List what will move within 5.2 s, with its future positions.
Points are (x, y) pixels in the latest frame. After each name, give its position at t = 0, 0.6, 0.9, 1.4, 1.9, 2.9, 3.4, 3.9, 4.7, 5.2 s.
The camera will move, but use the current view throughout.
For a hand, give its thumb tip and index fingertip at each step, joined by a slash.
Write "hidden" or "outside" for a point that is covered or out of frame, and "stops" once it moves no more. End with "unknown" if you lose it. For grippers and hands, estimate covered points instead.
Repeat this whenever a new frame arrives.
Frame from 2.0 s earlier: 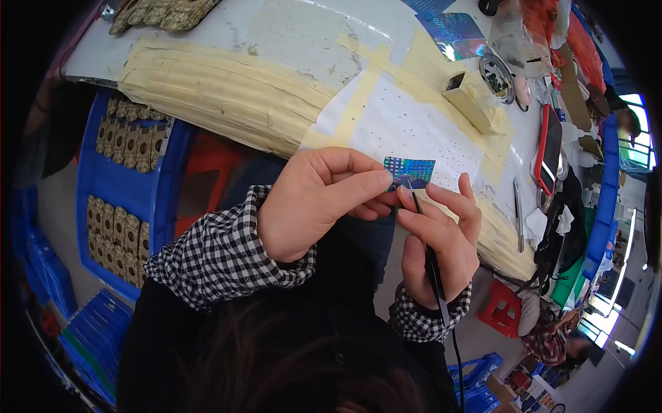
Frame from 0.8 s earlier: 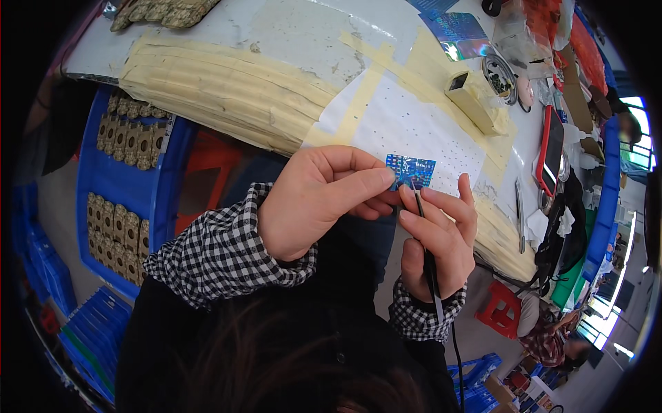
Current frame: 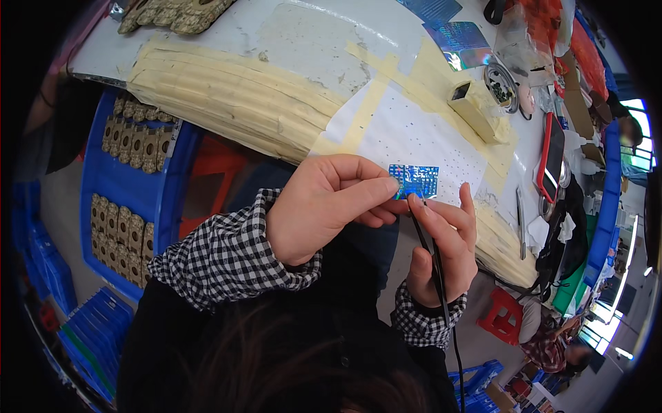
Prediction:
black tweezers: (437, 264) (432, 264) (432, 264) (430, 264) (425, 264) (418, 264) (420, 264) (421, 263) (479, 248) (479, 235)
right hand: (407, 242)/(421, 208) (394, 245)/(417, 210) (395, 246)/(416, 212) (394, 246)/(417, 212) (387, 247)/(411, 211) (387, 248)/(399, 218) unknown

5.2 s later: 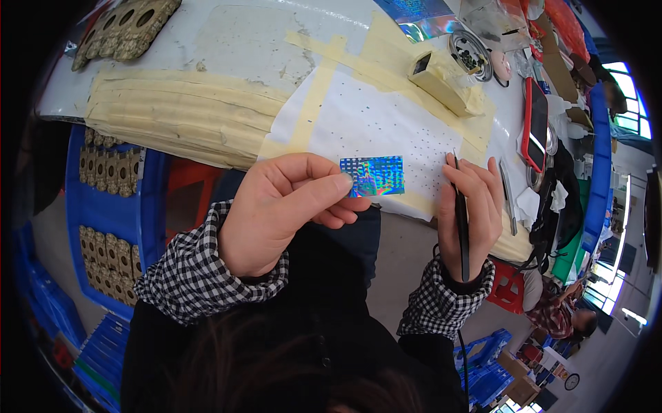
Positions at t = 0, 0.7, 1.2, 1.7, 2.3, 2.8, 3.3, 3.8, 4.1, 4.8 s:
black tweezers: (461, 218) (444, 265) (425, 254) (413, 254) (417, 254) (400, 256) (386, 261) (419, 260) (458, 230) (480, 234)
left hand: (339, 179)/(349, 185) (343, 178)/(354, 190) (347, 184)/(358, 193) stops
right hand: (450, 186)/(451, 170) (420, 257)/(410, 229) (398, 236)/(389, 206) (385, 231)/(379, 204) (390, 228)/(382, 202) (373, 232)/(381, 196) (350, 243)/(360, 206) (385, 256)/(404, 207) (444, 203)/(458, 176) (467, 204)/(468, 188)

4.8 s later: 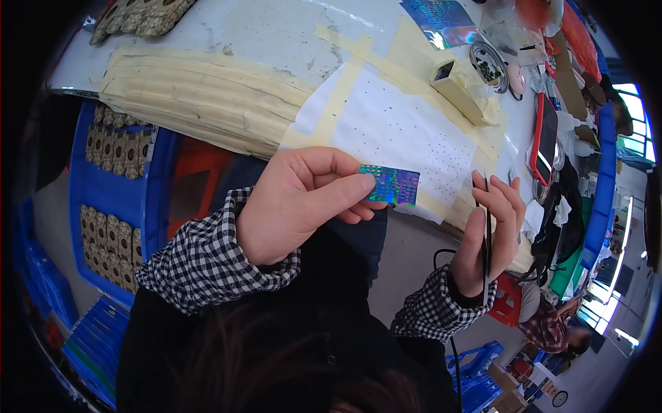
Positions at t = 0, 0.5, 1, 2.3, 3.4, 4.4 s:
black tweezers: (487, 239) (412, 260) (416, 260) (419, 262) (395, 257) (418, 258)
right hand: (477, 209)/(478, 194) (387, 231)/(384, 216) (392, 228)/(386, 210) (395, 223)/(388, 204) (361, 239)/(375, 201) (384, 255)/(395, 205)

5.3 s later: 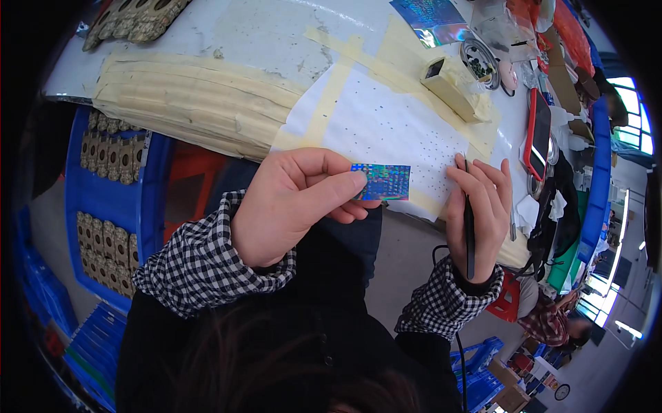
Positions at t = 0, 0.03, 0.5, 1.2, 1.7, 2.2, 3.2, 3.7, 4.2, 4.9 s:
black tweezers: (470, 218) (471, 218) (464, 258) (414, 260) (416, 260) (412, 259) (396, 259) (394, 258) (396, 258) (405, 262)
right hand: (463, 190)/(459, 170) (464, 191)/(460, 171) (448, 229)/(451, 205) (391, 232)/(387, 207) (393, 228)/(388, 202) (388, 231)/(388, 203) (364, 239)/(378, 205) (361, 243)/(366, 214) (360, 248)/(365, 215) (367, 261)/(378, 219)

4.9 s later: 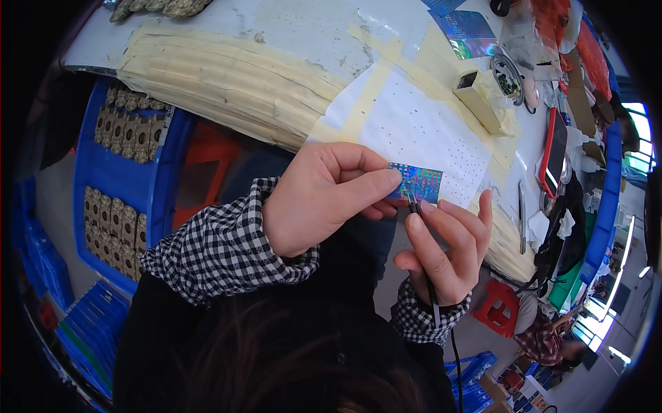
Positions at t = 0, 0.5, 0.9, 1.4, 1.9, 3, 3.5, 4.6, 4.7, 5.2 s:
small holographic sticker sheet: (416, 183) (414, 182) (414, 182) (412, 181) (413, 182) (401, 194) (401, 188) (407, 175) (408, 178) (410, 161)
black tweezers: (426, 263) (423, 261) (427, 260) (431, 258) (435, 258) (478, 205) (479, 205) (504, 215) (505, 220) (462, 270)
left hand: (395, 174)/(400, 185) (396, 176)/(401, 184) (396, 174)/(401, 185) (394, 175)/(400, 184) (394, 174)/(401, 185) (379, 179)/(380, 196) (380, 173)/(385, 188) (387, 167)/(391, 177) (389, 169)/(392, 179) (388, 172)/(392, 167)
right hand: (389, 259)/(404, 219) (384, 251)/(396, 214) (388, 252)/(400, 213) (394, 254)/(405, 211) (402, 257)/(410, 213) (464, 177)/(464, 160) (473, 181)/(474, 164) (499, 191)/(507, 160) (500, 196)/(507, 164) (443, 246)/(443, 232)

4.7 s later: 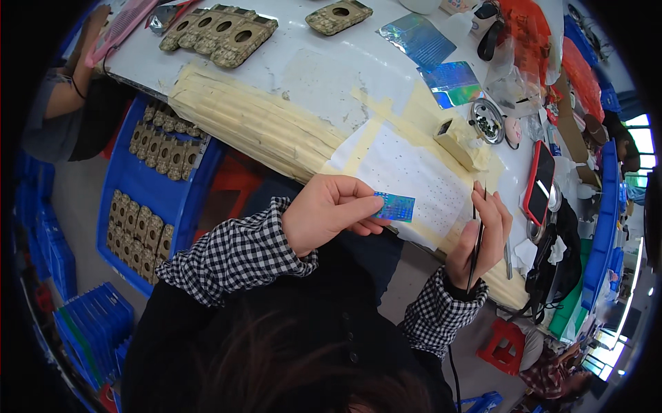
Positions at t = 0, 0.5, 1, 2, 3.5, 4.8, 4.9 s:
small holographic sticker sheet: (394, 208) (394, 194) (392, 193) stops
black tweezers: (478, 241) (433, 278) (410, 262) (412, 255) (416, 252) (407, 251) (413, 251)
left hand: (378, 200)/(382, 209) (376, 202)/(381, 199) (375, 195)/(377, 197) (374, 188)/(377, 193) stops
right hand: (473, 221)/(478, 194) (418, 259)/(415, 245) (398, 240)/(389, 224) (397, 231)/(388, 217) (398, 235)/(391, 214) (377, 253)/(386, 220) (385, 254)/(393, 220)

